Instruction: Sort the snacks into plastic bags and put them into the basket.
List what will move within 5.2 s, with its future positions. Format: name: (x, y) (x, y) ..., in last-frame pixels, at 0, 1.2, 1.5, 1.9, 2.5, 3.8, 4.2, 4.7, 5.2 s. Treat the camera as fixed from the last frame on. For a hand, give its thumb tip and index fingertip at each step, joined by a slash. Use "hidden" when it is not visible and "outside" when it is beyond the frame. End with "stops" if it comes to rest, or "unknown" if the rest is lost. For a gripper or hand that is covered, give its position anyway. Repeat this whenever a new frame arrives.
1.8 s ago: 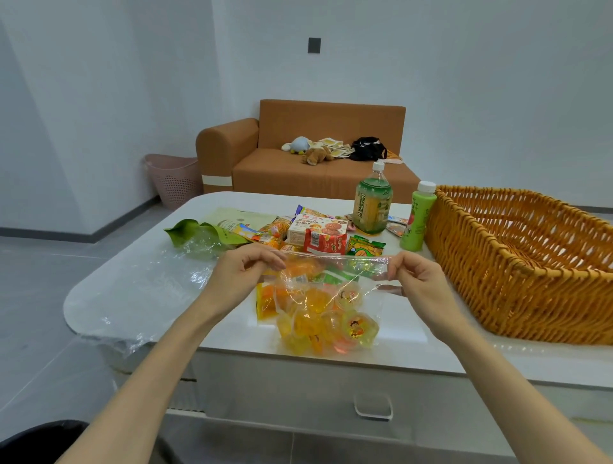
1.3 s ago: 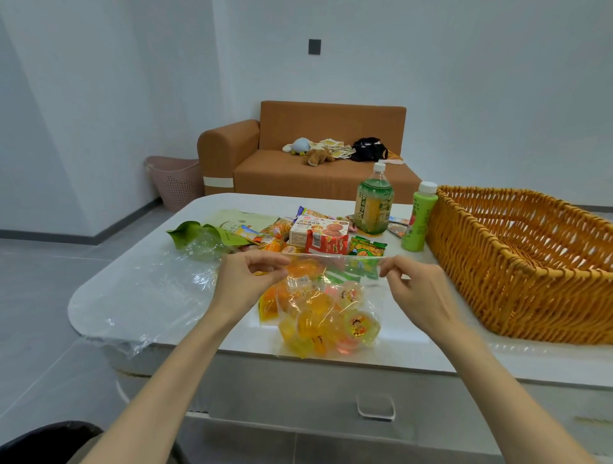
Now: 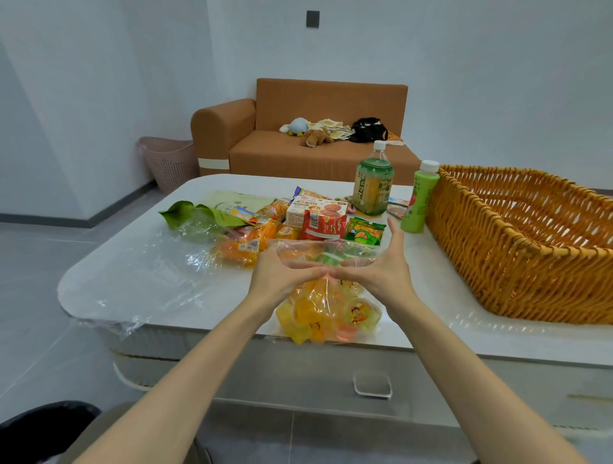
clear bag of jelly cups: (328, 301) (332, 304) (334, 302) (334, 306) (335, 302) (356, 317) (465, 216) (522, 176) (494, 219)
left hand: (332, 272)/(315, 253) (291, 268)/(310, 263) (295, 258)/(312, 255) (324, 269)/(320, 255) (313, 245)/(322, 248) (332, 227)/(354, 253) (438, 108)/(420, 112) (502, 167)/(485, 154) (485, 200)/(479, 178)
right hand: (322, 272)/(381, 213) (372, 271)/(361, 265) (373, 269)/(374, 260) (323, 272)/(332, 243) (376, 279)/(384, 276) (386, 271)/(385, 284) (552, 124)/(549, 144) (601, 90)/(591, 104) (535, 171)/(533, 181)

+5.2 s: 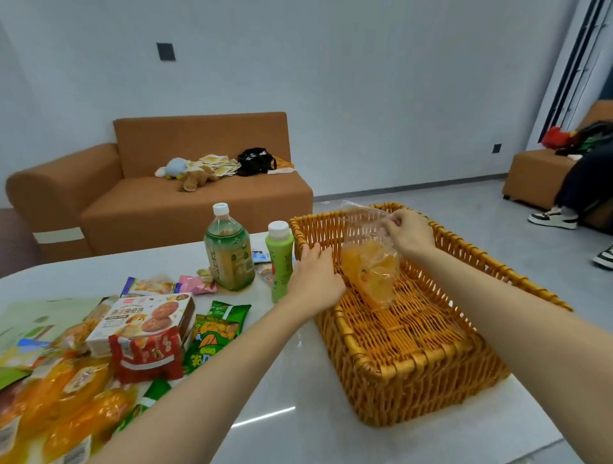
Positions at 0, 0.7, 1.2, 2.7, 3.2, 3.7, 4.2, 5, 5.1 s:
clear bag of jelly cups: (370, 260) (391, 270) (401, 272) (392, 264) stops
clear plastic zip bag: outside outside outside outside outside outside outside (92, 390) (111, 387)
left hand: (336, 271)/(328, 240) (342, 273)/(338, 252) (341, 269)/(338, 257) outside outside outside outside outside outside
right hand: (384, 217)/(386, 228) (382, 262)/(395, 238) (369, 258)/(368, 246) outside outside outside/(100, 439) outside/(116, 436) (114, 434)/(118, 413) (96, 441)/(103, 420)

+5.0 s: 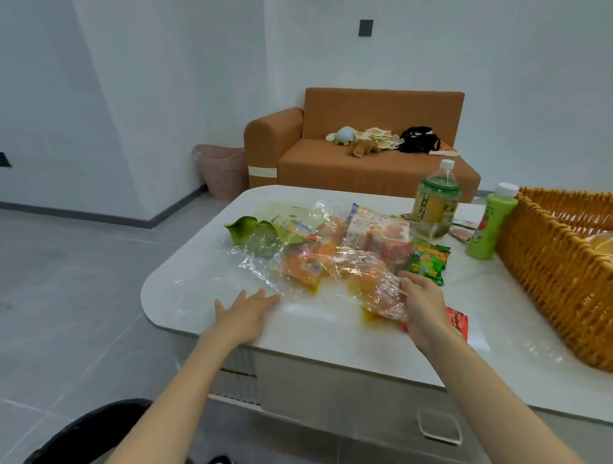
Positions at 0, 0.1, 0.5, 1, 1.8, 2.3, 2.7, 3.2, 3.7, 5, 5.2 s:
clear plastic zip bag: (345, 263) (359, 265) (358, 264) (363, 318) (412, 359) (432, 356) (432, 351) (399, 314) (353, 294) (327, 293) (343, 305)
orange wrapped bread roll: (381, 304) (381, 304) (381, 304) (381, 304) (381, 304) (381, 304) (381, 304) (381, 304) (381, 304) (404, 313) (403, 299)
left hand: (254, 317)/(279, 289) (286, 329)/(281, 287) (278, 250)/(280, 249) (304, 267)/(316, 262) (354, 279)/(370, 276) (369, 266)/(390, 261) (385, 273)/(375, 251) (332, 244)/(342, 246) (299, 259)/(309, 257) (275, 249)/(276, 250) (297, 256)/(306, 265)
right hand: (401, 280)/(396, 272) (397, 278)/(392, 271) (421, 265)/(419, 261) (426, 311)/(439, 311) (401, 321)/(377, 307) unknown

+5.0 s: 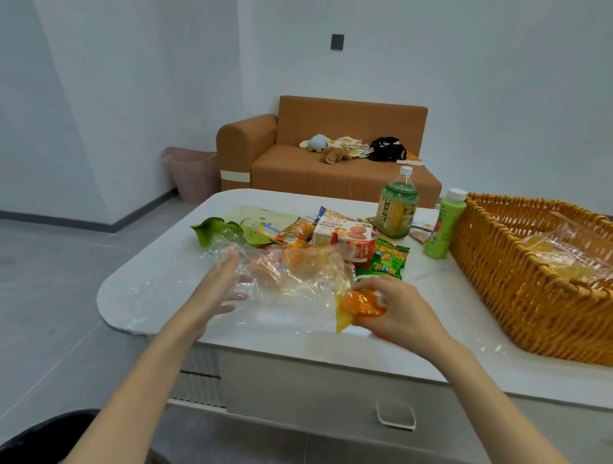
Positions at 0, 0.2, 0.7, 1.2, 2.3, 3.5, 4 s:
clear plastic zip bag: (287, 287) (300, 297) (341, 313) (331, 313) (306, 287) (256, 273) (301, 290)
orange wrapped bread roll: (360, 305) (360, 293) (321, 324) (307, 334) (273, 301) (227, 293) (270, 309)
orange wrapped bread roll: (345, 273) (345, 273) (345, 273) (345, 273) (345, 273) (343, 251) (348, 290)
left hand: (238, 246)/(240, 248) (259, 252)/(269, 262) (305, 263)/(303, 262) (293, 254)/(299, 260) (253, 252)/(268, 263) (206, 245)/(220, 250) (255, 256)/(263, 273)
right hand: (346, 321)/(348, 289) (352, 305)/(350, 276) (330, 344)/(317, 303) (324, 338)/(319, 314) (323, 288)/(325, 267) (342, 268)/(351, 246) (357, 303)/(354, 280)

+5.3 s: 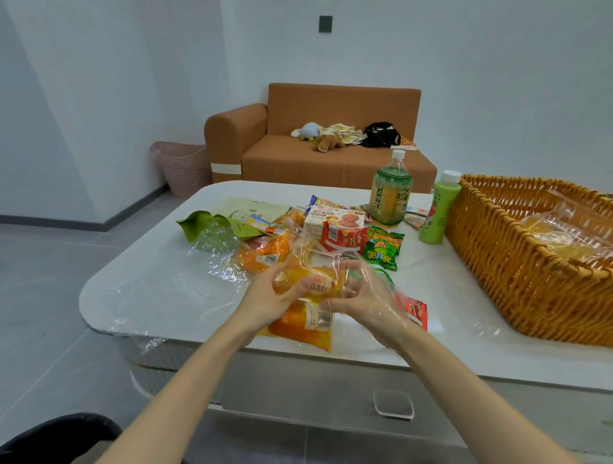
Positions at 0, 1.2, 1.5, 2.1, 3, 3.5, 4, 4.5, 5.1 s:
clear plastic zip bag: (330, 301) (319, 308) (286, 357) (273, 368) (292, 377) (330, 372) (315, 336) (300, 303) (314, 316)
orange wrapped bread roll: (301, 323) (279, 334) (231, 355) (222, 368) (237, 364) (266, 358) (264, 342) (260, 323) (279, 336)
orange wrapped bread roll: (308, 282) (283, 296) (249, 318) (249, 328) (266, 325) (291, 317) (280, 300) (268, 285) (289, 297)
orange wrapped bread roll: (260, 260) (260, 260) (260, 260) (260, 260) (321, 247) (400, 284) (408, 280) (393, 285) (366, 284)
left hand: (317, 273)/(295, 256) (282, 272)/(281, 275) (251, 293)/(251, 299) (252, 301)/(249, 288) (268, 303)/(263, 311) (293, 292)/(295, 297) (280, 277)/(281, 275) (263, 260)/(263, 265) (287, 266)/(284, 269)
right hand: (320, 308)/(332, 269) (314, 300)/(304, 288) (361, 282)/(361, 278) (281, 272)/(271, 248) (329, 269)/(337, 246) (410, 295)/(396, 277) (409, 287)/(407, 266) (400, 270)/(395, 275) (373, 279)/(366, 284)

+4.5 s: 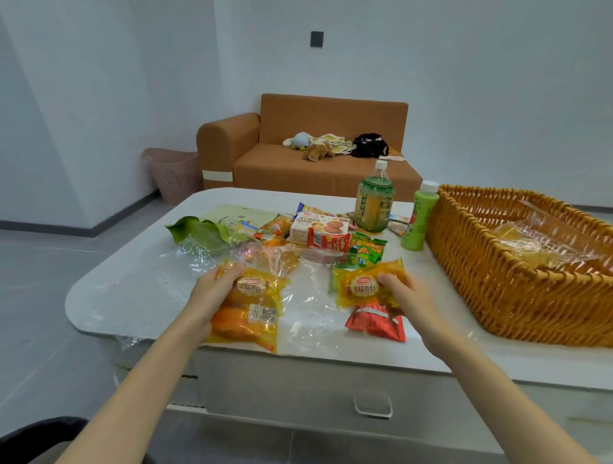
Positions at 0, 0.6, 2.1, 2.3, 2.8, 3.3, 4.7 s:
clear plastic zip bag: (283, 304) (296, 317) (310, 315) (311, 315) (304, 329) (296, 305) (274, 324)
orange wrapped bread roll: (243, 323) (261, 336) (288, 349) (287, 346) (271, 358) (264, 341) (241, 342)
orange wrapped bread roll: (252, 287) (272, 298) (293, 308) (290, 305) (282, 316) (268, 303) (258, 310)
orange wrapped bread roll: (367, 285) (342, 285) (299, 274) (296, 273) (289, 280) (275, 267) (262, 287)
pair of orange wrapped bread rolls: (279, 254) (279, 254) (279, 254) (279, 254) (279, 254) (279, 254) (265, 253)
left hand: (247, 263)/(248, 268) (270, 269)/(268, 272) (307, 314)/(296, 276) (304, 314)/(294, 273) (294, 289)/(291, 282) (281, 274)/(269, 269) (260, 281)/(258, 270)
right hand: (377, 273)/(372, 277) (351, 281)/(344, 286) (313, 274)/(308, 275) (309, 271)/(304, 267) (304, 279)/(302, 274) (296, 294)/(288, 294) (261, 256)/(257, 232)

